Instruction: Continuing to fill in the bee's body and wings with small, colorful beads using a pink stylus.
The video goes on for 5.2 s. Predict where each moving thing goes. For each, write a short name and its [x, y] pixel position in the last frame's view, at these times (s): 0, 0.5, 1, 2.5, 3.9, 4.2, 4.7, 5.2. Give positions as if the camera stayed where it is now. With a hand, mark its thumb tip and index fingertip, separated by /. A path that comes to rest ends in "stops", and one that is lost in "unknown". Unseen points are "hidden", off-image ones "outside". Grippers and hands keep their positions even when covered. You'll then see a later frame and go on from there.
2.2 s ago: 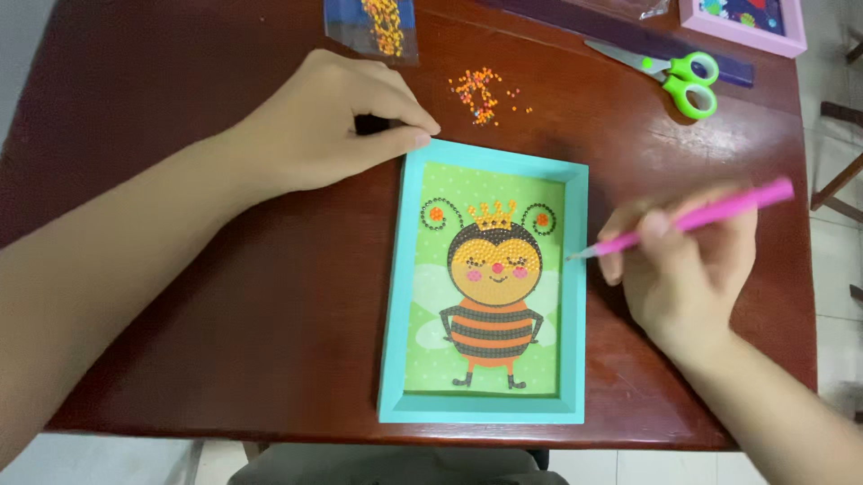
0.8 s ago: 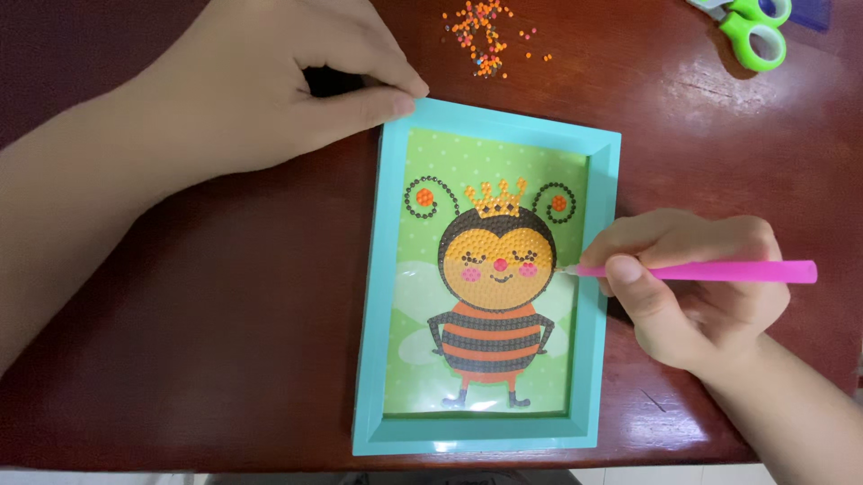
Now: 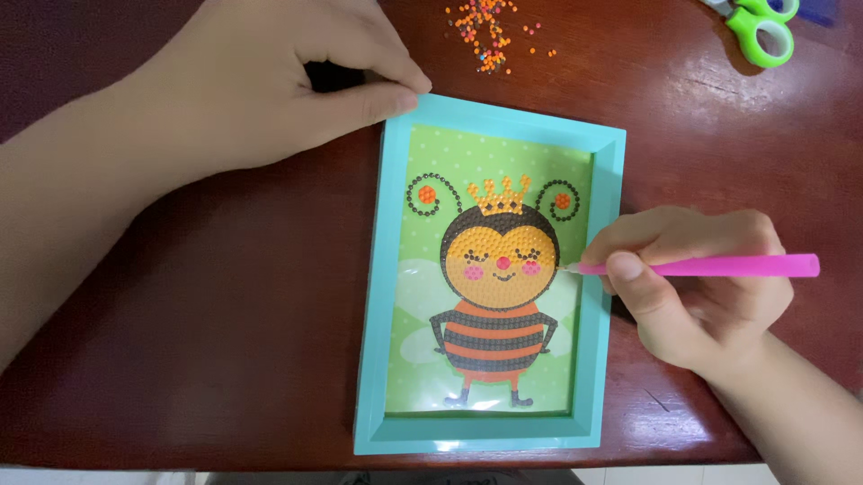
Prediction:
pink stylus: [693, 267] [695, 262] [701, 257] [782, 188] [744, 249] [720, 215] [682, 188] [676, 205]
turquoise picture frame: [491, 275] [491, 275] [491, 275] [495, 273] [523, 253] [521, 240] [513, 265] [501, 265]
beaded bee picture card: [491, 272] [491, 272] [491, 272] [493, 272] [520, 256] [520, 241] [513, 264] [501, 264]
left hand: [403, 98]/[419, 92] [401, 96]/[420, 94] [405, 98]/[420, 92] [411, 100]/[409, 105] [487, 235]/[453, 115] [461, 118]/[451, 45] [432, 135]/[437, 109] [417, 120]/[435, 86]
right hand: [622, 255]/[627, 280] [629, 252]/[636, 262] [636, 250]/[650, 256] [767, 152]/[769, 102] [705, 246]/[795, 158] [667, 190]/[732, 112] [618, 178]/[645, 98] [627, 170]/[634, 122]

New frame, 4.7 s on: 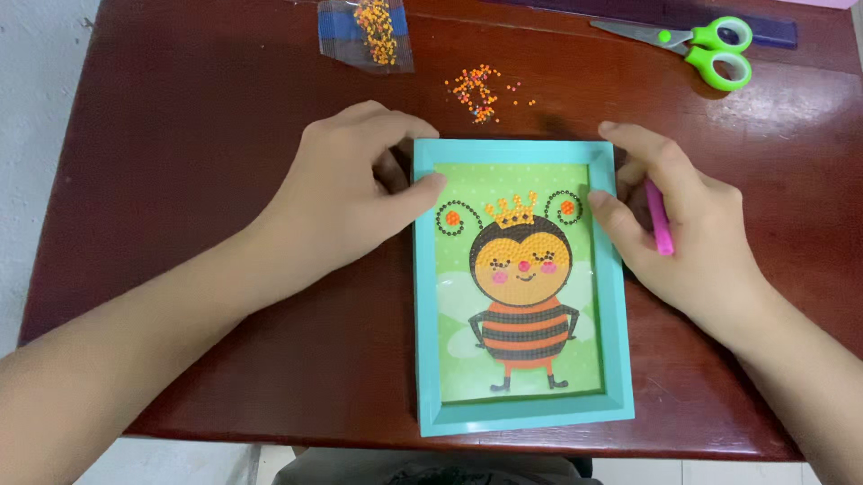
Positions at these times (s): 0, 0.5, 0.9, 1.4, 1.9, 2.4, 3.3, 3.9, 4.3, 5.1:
pink stylus: [655, 201] [653, 216] [619, 252] [608, 250] [615, 263] [605, 274] [631, 253] [637, 239] [622, 244] [620, 241]
left hand: [439, 182]/[441, 162] [426, 172]/[437, 147] [492, 303]/[495, 252] [491, 307]/[482, 258] [490, 286]/[464, 267] [489, 310]/[468, 281] [492, 288]/[454, 257] [504, 309]/[450, 265] [504, 317]/[463, 259] [501, 315]/[455, 265]
right hand: [601, 199]/[609, 134] [608, 191]/[604, 153] [558, 309]/[532, 260] [550, 309]/[529, 261] [560, 334]/[532, 270] [553, 350]/[520, 281] [598, 328]/[547, 236] [593, 245]/[589, 242] [576, 247]/[589, 247] [571, 244]/[583, 248]

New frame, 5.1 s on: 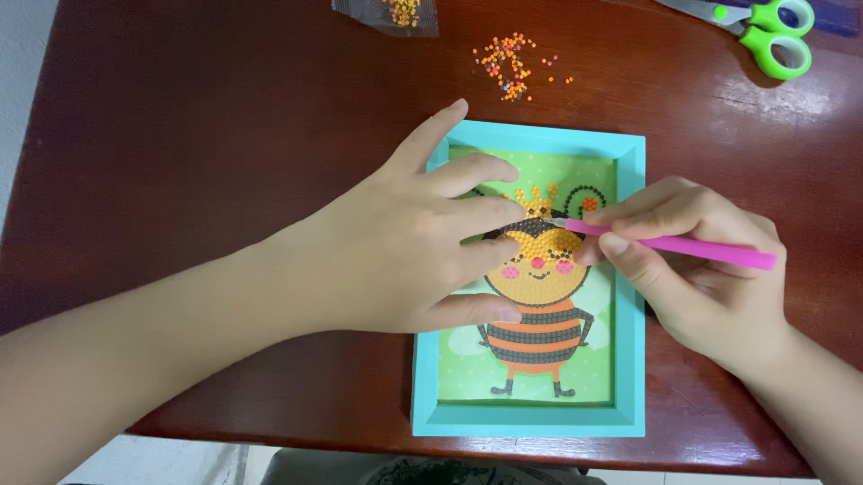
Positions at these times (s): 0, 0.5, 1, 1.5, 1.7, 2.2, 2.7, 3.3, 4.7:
pink stylus: [665, 241] [665, 242] [665, 244] [679, 231] [714, 228] [646, 235] [638, 237] [680, 208] [674, 213]
left hand: [526, 317]/[474, 258] [530, 315]/[475, 257] [530, 317]/[477, 258] [531, 316]/[498, 247] [525, 316]/[512, 243] [527, 317]/[502, 245] [522, 321]/[507, 245] [526, 304]/[510, 217] [523, 277]/[430, 219]
right hand: [606, 242]/[621, 247] [608, 243]/[621, 245] [608, 243]/[622, 245] [629, 229]/[638, 231] [665, 222]/[676, 214] [577, 287]/[567, 238] [569, 292]/[561, 247] [582, 248]/[593, 208] [582, 249]/[591, 207]

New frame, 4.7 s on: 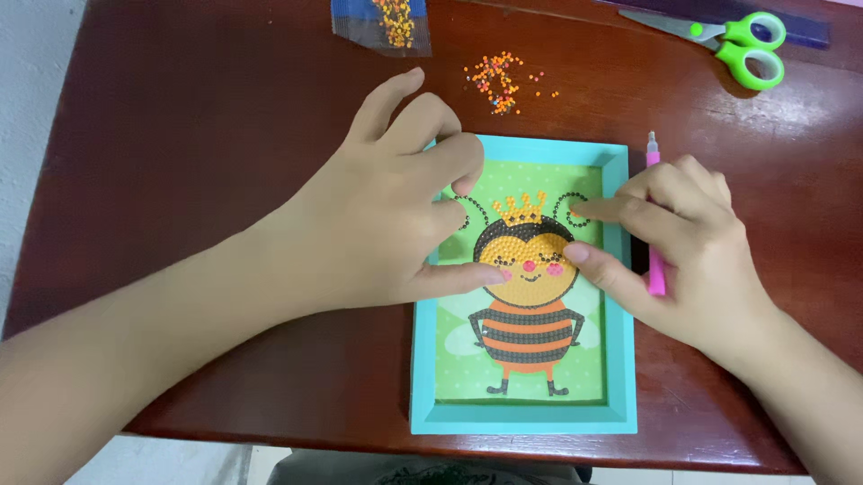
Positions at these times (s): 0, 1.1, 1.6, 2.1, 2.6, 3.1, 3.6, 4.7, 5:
pink stylus: [655, 216] [662, 284] [618, 281] [633, 270] [656, 264] [666, 259] stops
left hand: [513, 278]/[425, 225] [503, 353]/[499, 277] [493, 357]/[509, 255] [501, 347]/[506, 252] [501, 339]/[503, 249] [498, 341]/[517, 233] [494, 348]/[524, 227] [509, 349]/[486, 252] [511, 357]/[451, 260]
right hand: [571, 252]/[578, 212] [626, 281]/[598, 273] [579, 298]/[555, 275] [586, 263]/[549, 246] [620, 257]/[608, 265] [637, 250]/[613, 259] [633, 251]/[604, 257] [624, 255]/[597, 254] [633, 247]/[599, 251]

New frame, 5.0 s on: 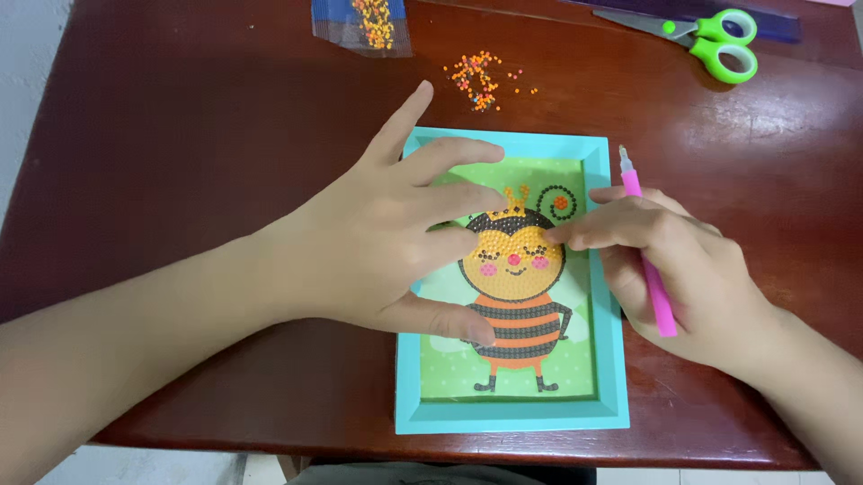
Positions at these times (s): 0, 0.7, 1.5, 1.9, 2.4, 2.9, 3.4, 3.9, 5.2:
pink stylus: [646, 242] [630, 254] [624, 255] [623, 253] [742, 186] [647, 164] [623, 164] stops
turquoise picture frame: [510, 278] [510, 278] [510, 278] [510, 278] [510, 278] [511, 285] [515, 291] [517, 300] [523, 305]
beaded bee picture card: [507, 276] [507, 276] [507, 276] [507, 276] [507, 276] [508, 283] [512, 289] [514, 298] [520, 303]
left hand: [497, 348]/[435, 254] [495, 344]/[453, 256] [491, 335]/[482, 232] [490, 329]/[479, 244] [487, 203]/[469, 174] [427, 162]/[422, 163] [423, 157]/[414, 161] [434, 174]/[438, 180] [443, 179]/[451, 181]
right hand: [618, 237]/[584, 240] [586, 264]/[556, 248] [585, 269]/[550, 251] [585, 268]/[551, 252] [776, 186]/[735, 136] [643, 171]/[612, 153] [667, 163]/[614, 139] [594, 191]/[598, 137] [592, 187]/[587, 169]

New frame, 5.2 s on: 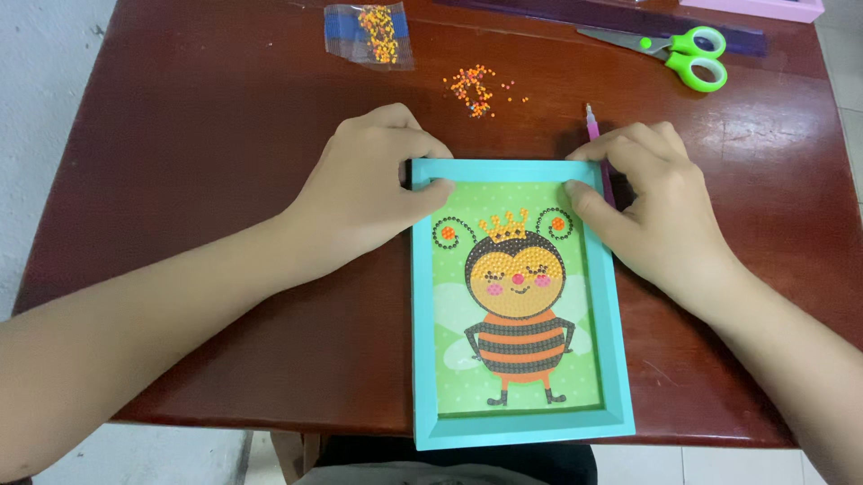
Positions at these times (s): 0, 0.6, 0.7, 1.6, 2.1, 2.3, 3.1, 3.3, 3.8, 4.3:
turquoise picture frame: [516, 296] [517, 298] [517, 298] [510, 269] [510, 269] [510, 269] [510, 269] [510, 269] [515, 270] [491, 241]
beaded bee picture card: [514, 295] [514, 296] [514, 296] [504, 259] stops
left hand: [441, 180]/[449, 182] [445, 170]/[448, 175] [446, 171]/[443, 174] [460, 289]/[436, 242] [459, 295]/[430, 259] [459, 293]/[431, 258] [450, 187]/[437, 134] [438, 171]/[433, 97] [436, 178]/[445, 115] [389, 125]/[416, 99]
right hand: [578, 187]/[573, 170] [577, 180]/[568, 154] [577, 181]/[568, 154] [562, 291]/[573, 267] [564, 292]/[571, 284] [568, 289]/[576, 293] [590, 251]/[598, 243] [625, 207]/[605, 207] [615, 215]/[570, 232] [715, 149]/[682, 122]

